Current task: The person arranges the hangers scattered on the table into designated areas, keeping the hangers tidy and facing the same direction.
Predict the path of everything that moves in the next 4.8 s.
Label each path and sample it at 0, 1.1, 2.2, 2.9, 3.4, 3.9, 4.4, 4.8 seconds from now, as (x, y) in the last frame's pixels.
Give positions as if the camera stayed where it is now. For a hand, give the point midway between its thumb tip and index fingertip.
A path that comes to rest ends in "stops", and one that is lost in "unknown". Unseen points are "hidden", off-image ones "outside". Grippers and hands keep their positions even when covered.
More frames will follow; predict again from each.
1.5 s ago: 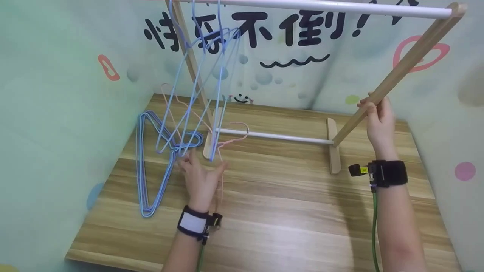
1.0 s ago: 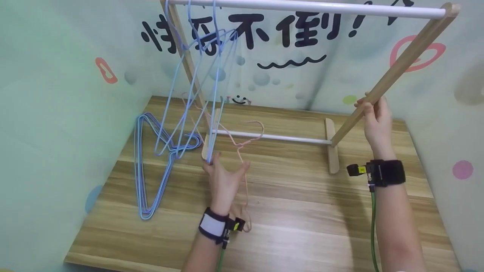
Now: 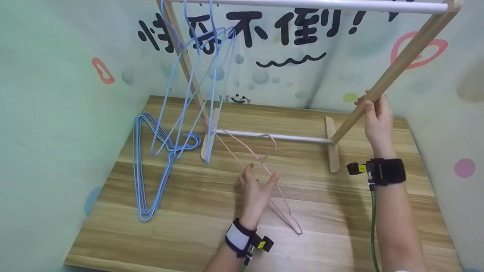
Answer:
pink wire hanger: (256, 170) (263, 140) (252, 84) (253, 88) (253, 91) (251, 94) stops
left hand: (263, 163) (262, 126) (251, 61) (252, 73) (253, 75) (248, 89) (241, 110) (245, 136)

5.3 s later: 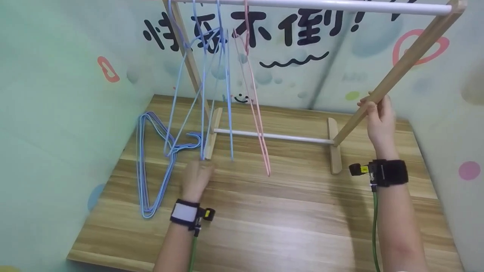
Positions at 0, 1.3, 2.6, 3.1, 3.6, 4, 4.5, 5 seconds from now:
turquoise wire hanger: (154, 159) (154, 159) (144, 157) (134, 129) (124, 76) (145, 68) (279, 106) (307, 135)
left hand: (208, 157) (149, 165) (141, 162) (131, 135) (130, 97) (163, 88) (274, 150) (312, 185)

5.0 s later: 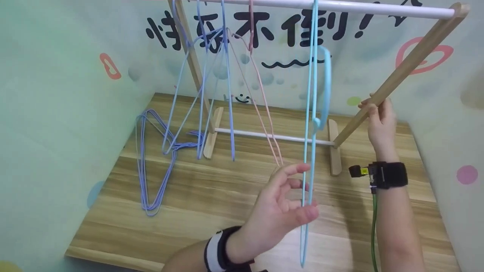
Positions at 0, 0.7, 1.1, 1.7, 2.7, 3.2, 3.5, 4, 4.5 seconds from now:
turquoise wire hanger: (311, 132) (309, 117) (300, 90) (293, 86) (291, 91) (283, 92) (273, 92) stops
left hand: (314, 184) (317, 150) (311, 109) (303, 86) (303, 102) (310, 119) (310, 128) (292, 138) (285, 180)

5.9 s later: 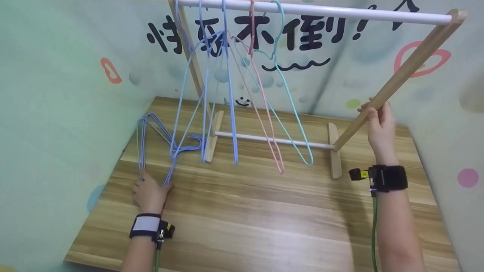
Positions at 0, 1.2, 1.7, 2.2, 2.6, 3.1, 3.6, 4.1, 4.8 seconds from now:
blue wire hanger: (154, 160) (146, 147) (130, 107) (146, 63) (213, 67) (277, 105) (292, 131) (317, 103) (326, 90)
left hand: (155, 171) (140, 149) (128, 121) (150, 98) (208, 108) (257, 152) (290, 182) (327, 133) (342, 95)

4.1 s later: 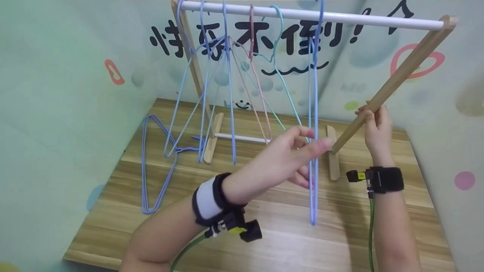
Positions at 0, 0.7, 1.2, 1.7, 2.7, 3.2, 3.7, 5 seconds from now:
blue wire hanger: (314, 106) (322, 93) (316, 100) (309, 103) (294, 99) stops
left hand: (323, 135) (338, 98) (330, 102) (328, 111) (323, 134) (315, 170) (282, 199) (150, 172)

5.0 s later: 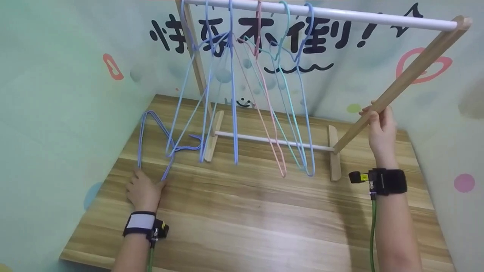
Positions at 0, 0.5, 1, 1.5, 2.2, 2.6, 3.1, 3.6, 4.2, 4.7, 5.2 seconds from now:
blue wire hanger: (154, 157) (153, 158) (150, 159) (139, 139) (135, 74) (243, 103) (343, 126) (325, 115) (343, 105) (345, 101) (342, 107)
left hand: (149, 168) (147, 166) (143, 161) (131, 144) (145, 123) (222, 156) (285, 187) (310, 168) (348, 124) (353, 110) (352, 123)

